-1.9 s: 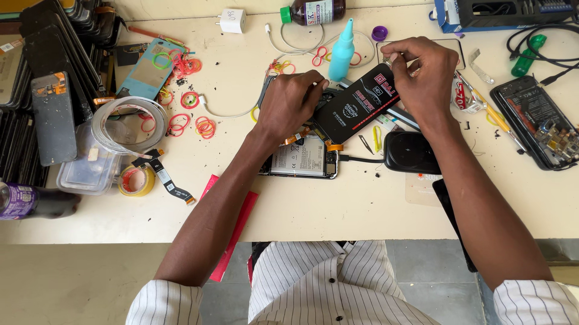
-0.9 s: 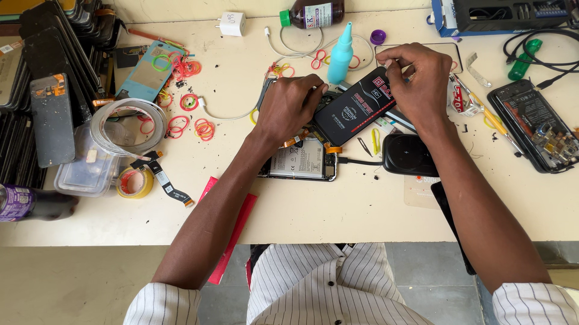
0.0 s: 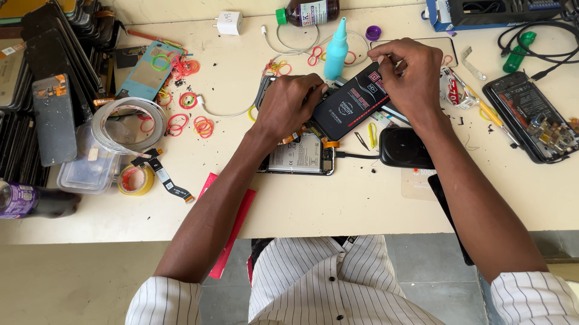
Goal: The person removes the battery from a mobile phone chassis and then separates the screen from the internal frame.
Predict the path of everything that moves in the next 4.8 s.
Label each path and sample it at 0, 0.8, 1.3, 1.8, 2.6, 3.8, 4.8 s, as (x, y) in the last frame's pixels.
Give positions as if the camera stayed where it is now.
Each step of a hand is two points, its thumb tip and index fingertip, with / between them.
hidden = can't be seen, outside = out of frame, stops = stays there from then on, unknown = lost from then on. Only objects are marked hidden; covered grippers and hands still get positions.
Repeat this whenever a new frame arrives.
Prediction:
left hand: (323, 88)/(320, 89) (320, 97)/(322, 92) stops
right hand: (383, 56)/(371, 52) (389, 63)/(382, 53) (382, 82)/(349, 88) (357, 114)/(328, 124) (373, 90)/(341, 94) (357, 114)/(329, 124) (397, 68)/(379, 64)

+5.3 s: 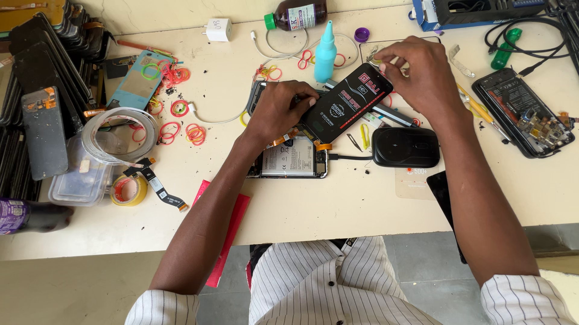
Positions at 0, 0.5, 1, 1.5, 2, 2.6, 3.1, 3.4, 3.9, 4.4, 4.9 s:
right hand: (386, 66)/(378, 57) (373, 93)/(375, 63) (393, 80)/(369, 79) (393, 78)/(366, 82) (403, 77)/(374, 80) (407, 73)/(377, 79) (390, 88)/(364, 92) (402, 82)/(373, 86) (361, 102)/(329, 115) (390, 83)/(358, 84) (382, 91)/(357, 96)

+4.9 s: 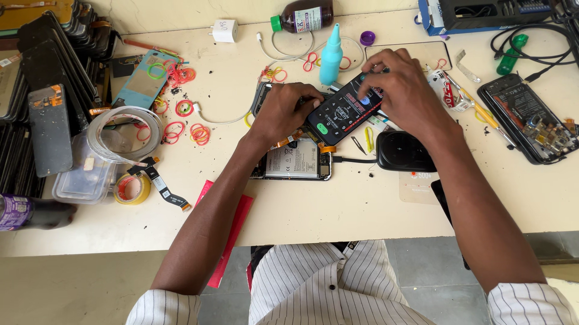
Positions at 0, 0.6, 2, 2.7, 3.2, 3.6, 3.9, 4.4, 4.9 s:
left hand: (317, 104)/(320, 99) (316, 104)/(320, 99) (334, 126)/(320, 93) (335, 152)/(319, 83) stops
right hand: (387, 94)/(362, 98) (381, 101)/(348, 97) (390, 77)/(371, 70) (406, 89)/(366, 89) (406, 86)/(371, 82) (424, 83)/(387, 88) (427, 81)/(385, 81) (411, 80)/(376, 80) (411, 86)/(374, 74)

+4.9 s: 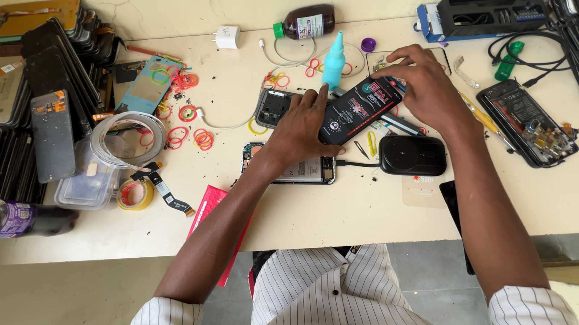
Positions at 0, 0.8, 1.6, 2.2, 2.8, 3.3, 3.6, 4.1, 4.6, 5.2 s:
right hand: (413, 90)/(377, 77) (400, 95)/(370, 89) (381, 95)/(350, 101) (390, 97)/(357, 95) (385, 107)/(353, 114) (378, 119)/(351, 124) (371, 120)/(338, 119) (368, 123)/(332, 121) (371, 127)/(342, 135) (393, 102)/(356, 97)

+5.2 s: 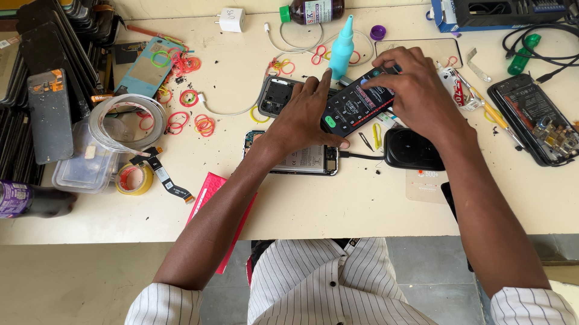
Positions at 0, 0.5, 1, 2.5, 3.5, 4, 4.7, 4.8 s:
right hand: (402, 95)/(365, 88) (398, 105)/(368, 109) (389, 112)/(355, 115) (406, 99)/(370, 105) (443, 89)/(401, 87) (418, 96)/(385, 78) (427, 81)/(391, 84) (422, 75)/(390, 75)

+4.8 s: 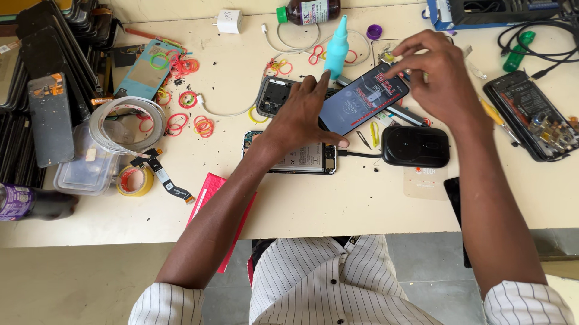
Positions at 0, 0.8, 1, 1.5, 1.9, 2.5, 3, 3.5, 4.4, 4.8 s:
black phone screen with red printed film: (363, 99) (350, 104) (352, 103) (352, 111) (365, 103) stops
left hand: (343, 152)/(323, 73) (348, 111)/(341, 80) (346, 105)/(341, 79) (304, 57)/(307, 63) (281, 46)/(291, 56) (276, 44)/(289, 53) (264, 18)/(254, 36) (218, 12)/(218, 33) (339, 75)/(319, 94) (324, 35)/(310, 64)
right hand: (417, 74)/(385, 74) (368, 78)/(350, 77) (367, 77)/(350, 77) (329, 96)/(317, 80) (288, 138)/(276, 122) (270, 151)/(262, 144) (304, 92)/(298, 86) (291, 183)/(291, 172) (294, 178)/(297, 172) (292, 175)/(295, 169)

